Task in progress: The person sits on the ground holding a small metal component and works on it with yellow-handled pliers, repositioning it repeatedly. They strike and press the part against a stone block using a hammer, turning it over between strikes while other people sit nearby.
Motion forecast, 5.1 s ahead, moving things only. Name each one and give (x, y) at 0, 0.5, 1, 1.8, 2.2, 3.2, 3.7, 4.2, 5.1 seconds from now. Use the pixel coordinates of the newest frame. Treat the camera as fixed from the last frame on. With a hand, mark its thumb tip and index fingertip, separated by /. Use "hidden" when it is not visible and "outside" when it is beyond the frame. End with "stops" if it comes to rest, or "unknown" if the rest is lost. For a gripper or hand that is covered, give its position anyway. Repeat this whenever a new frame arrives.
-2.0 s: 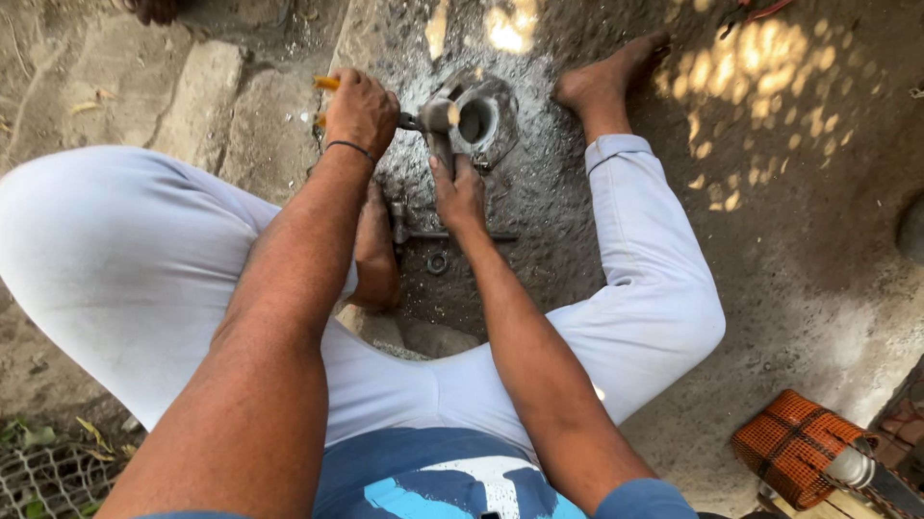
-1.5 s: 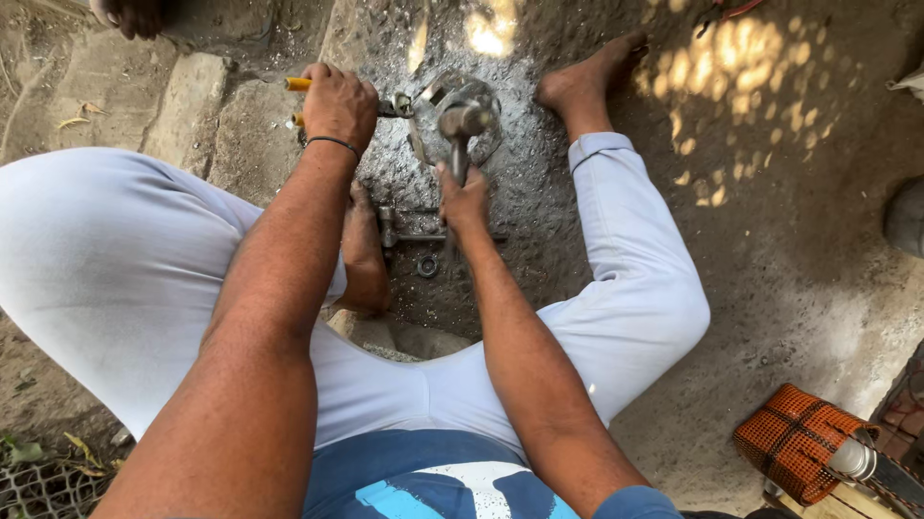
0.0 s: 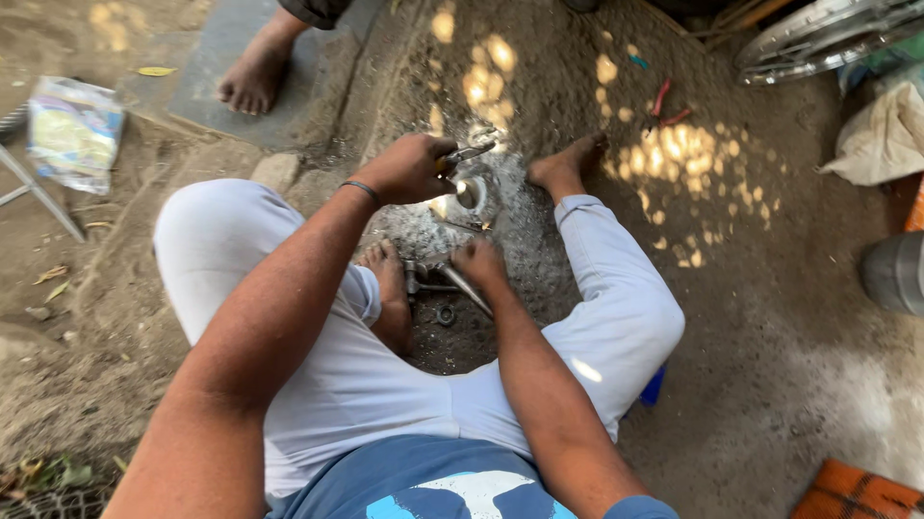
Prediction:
yellow-handled pliers: (453, 157) (497, 198) (490, 180) (482, 209) (455, 206) (466, 168) (477, 177) (467, 180) (475, 181)
small curved metal part: (485, 140) (530, 182) (510, 178) (508, 159) (497, 146) (461, 106) (472, 121) (454, 121) (467, 131)
left hand: (456, 189)/(449, 173) (490, 225)/(489, 222) (499, 198)/(514, 127) (526, 183)/(522, 167) (489, 125)/(483, 124) (455, 77)/(479, 82) (493, 134)/(482, 104) (487, 119)/(467, 124) (480, 101)/(480, 128)
right hand: (454, 249)/(461, 245) (549, 177)/(531, 166) (512, 175)/(511, 181) (520, 174)/(492, 166) (480, 186)/(447, 188) (453, 189)/(462, 174) (465, 185)/(473, 183) (455, 188)/(475, 176) (456, 195)/(464, 180)

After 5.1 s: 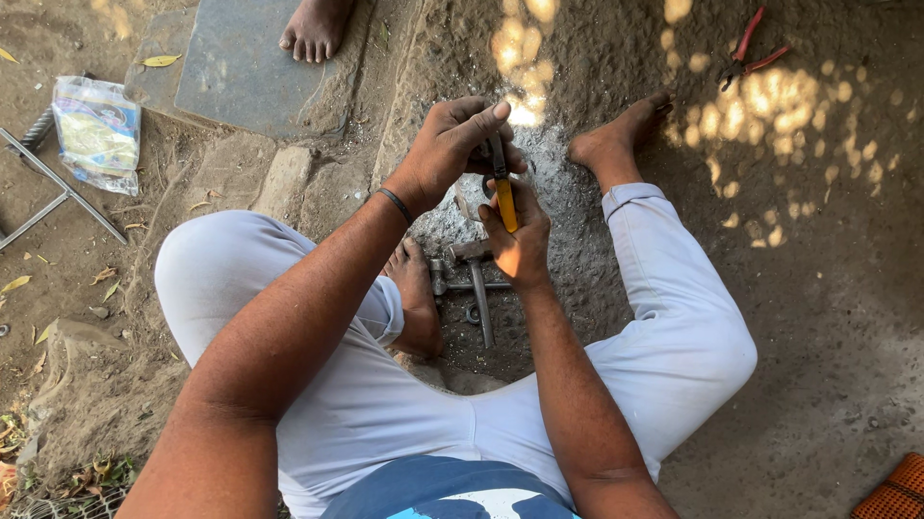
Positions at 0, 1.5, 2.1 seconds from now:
left hand: (500, 105)/(503, 133) (487, 94)/(497, 126) (499, 106)/(495, 114)

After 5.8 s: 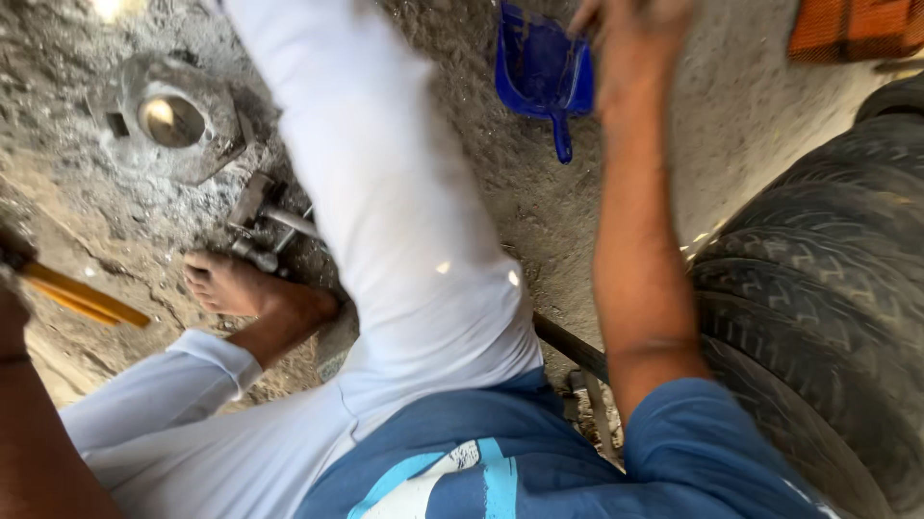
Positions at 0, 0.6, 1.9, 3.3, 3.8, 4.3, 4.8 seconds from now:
yellow-handled pliers: (65, 288) (80, 299) (81, 291) (167, 144) (159, 145) (158, 134) (189, 126)
small curved metal part: hidden hidden hidden outside outside (0, 84) (3, 88)
blue plastic dustpan: (546, 69) (550, 81) (495, 91) (473, 78) stops
left hand: outside/(22, 190) outside/(22, 236) (3, 204)/(28, 229) outside outside outside (21, 104)/(15, 56)
right hand: outside (503, 123)/(515, 91) (560, 76)/(573, 64) (182, 183)/(185, 188) (182, 189)/(171, 181) (177, 176)/(165, 165) (197, 163)/(206, 150)

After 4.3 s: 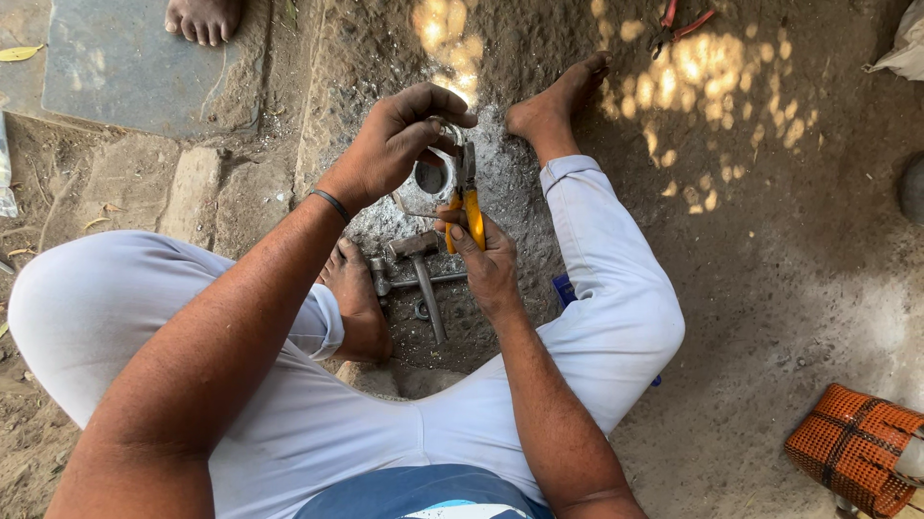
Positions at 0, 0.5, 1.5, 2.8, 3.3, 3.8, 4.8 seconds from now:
yellow-handled pliers: (465, 202) (465, 204) (454, 209) (419, 300) (752, 347) (690, 352) (622, 358)
small curved metal part: (450, 137) (444, 136) (433, 135) (423, 220) (398, 144) (422, 145) (418, 142)
left hand: (432, 123)/(461, 107) (434, 143)/(453, 125) (453, 135)/(433, 149) (463, 146)/(465, 177) (405, 148)/(404, 144) (414, 151)/(426, 145) (408, 137)/(426, 144)
right hand: (454, 228)/(444, 214) (453, 225)/(452, 218) (450, 231)/(439, 233) (457, 301)/(438, 320) (779, 355)/(742, 349) (626, 339)/(610, 336) (612, 366)/(615, 368)

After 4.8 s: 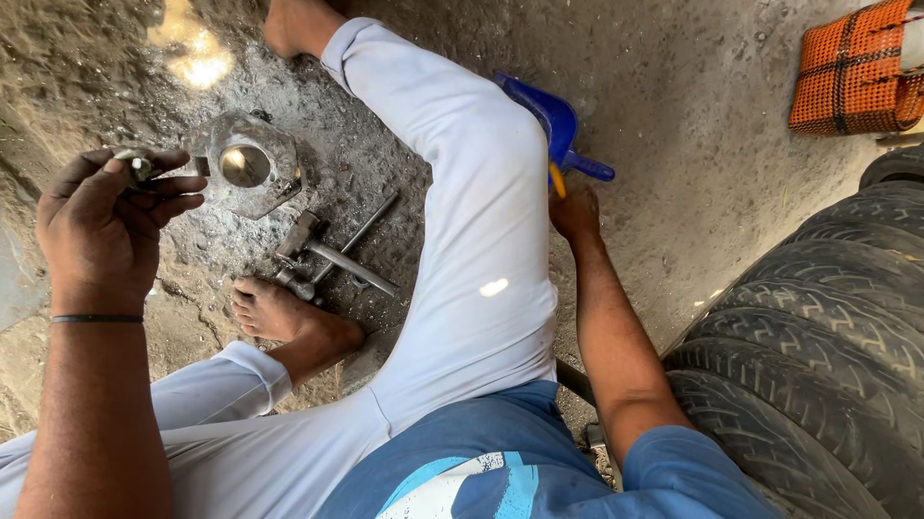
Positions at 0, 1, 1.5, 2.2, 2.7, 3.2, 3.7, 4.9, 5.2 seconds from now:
yellow-handled pliers: (556, 177) (290, 164) (289, 169) (272, 195) (253, 214) (280, 222) (325, 133) (263, 194) (254, 193)
small curved metal part: (133, 167) (184, 152) (195, 139) (185, 160) (164, 174) hidden hidden (123, 154) (137, 149)
left hand: (117, 171)/(142, 161) (130, 145)/(158, 144) (189, 149)/(191, 125) (181, 164)/(180, 143) (132, 168)/(186, 174) (178, 184)/(186, 150) (154, 152)/(143, 163) (68, 136)/(172, 134) (87, 138)/(182, 139)
right hand: (552, 192)/(557, 191) (307, 194)/(302, 177) (299, 204)/(287, 183) (289, 237)/(295, 236) (280, 258)/(295, 269) (291, 268)/(282, 259) (313, 171)/(344, 167) (269, 227)/(271, 194) (255, 228)/(268, 209)

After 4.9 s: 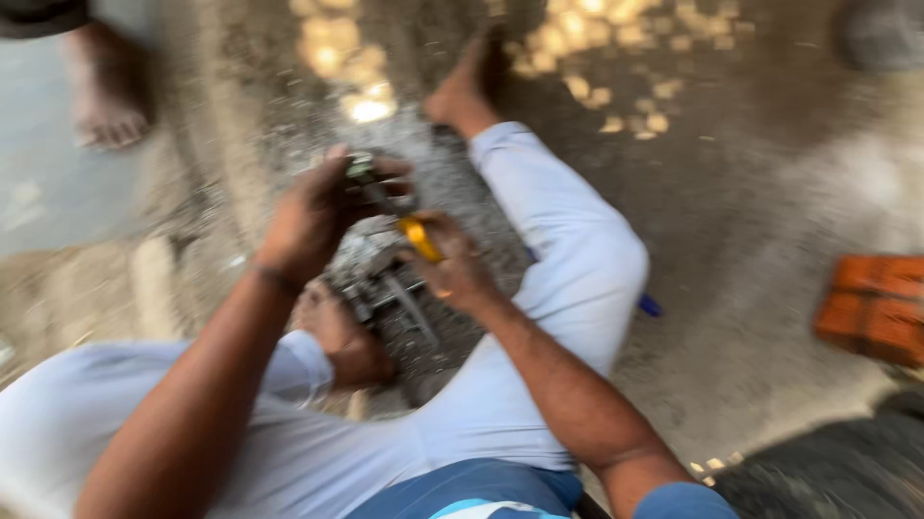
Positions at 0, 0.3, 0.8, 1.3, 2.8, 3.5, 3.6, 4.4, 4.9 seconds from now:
metal hammer: (397, 288) (397, 288) (397, 288) (397, 288) (360, 209) (367, 190) (375, 165) (365, 186) (373, 239)
yellow-handled pliers: (409, 228) (409, 225) (421, 210) (320, 191) (326, 233) (325, 235) (325, 234) (323, 230) (320, 223)
small curved metal part: (360, 167) (364, 166) (386, 152) hidden (343, 199) (343, 200) (344, 200) (340, 200) (335, 188)
thin bent metal rod: hidden (376, 231) (390, 243) (402, 252) hidden (362, 276) (362, 276) (362, 276) hidden
left hand: (337, 143)/(395, 166) (340, 147)/(396, 171) (438, 246)/(432, 214) (329, 195)/(332, 201) (318, 260)/(324, 248) (319, 261)/(321, 252) (321, 262)/(322, 254) (313, 240)/(312, 239) (312, 238)/(306, 231)
right hand: (403, 256)/(411, 230) (402, 253)/(406, 241) (416, 242)/(414, 238) (401, 261)/(417, 253) (339, 213)/(351, 237) (354, 204)/(363, 226) (364, 187)/(369, 206) (346, 201)/(359, 220) (361, 271)/(380, 271)

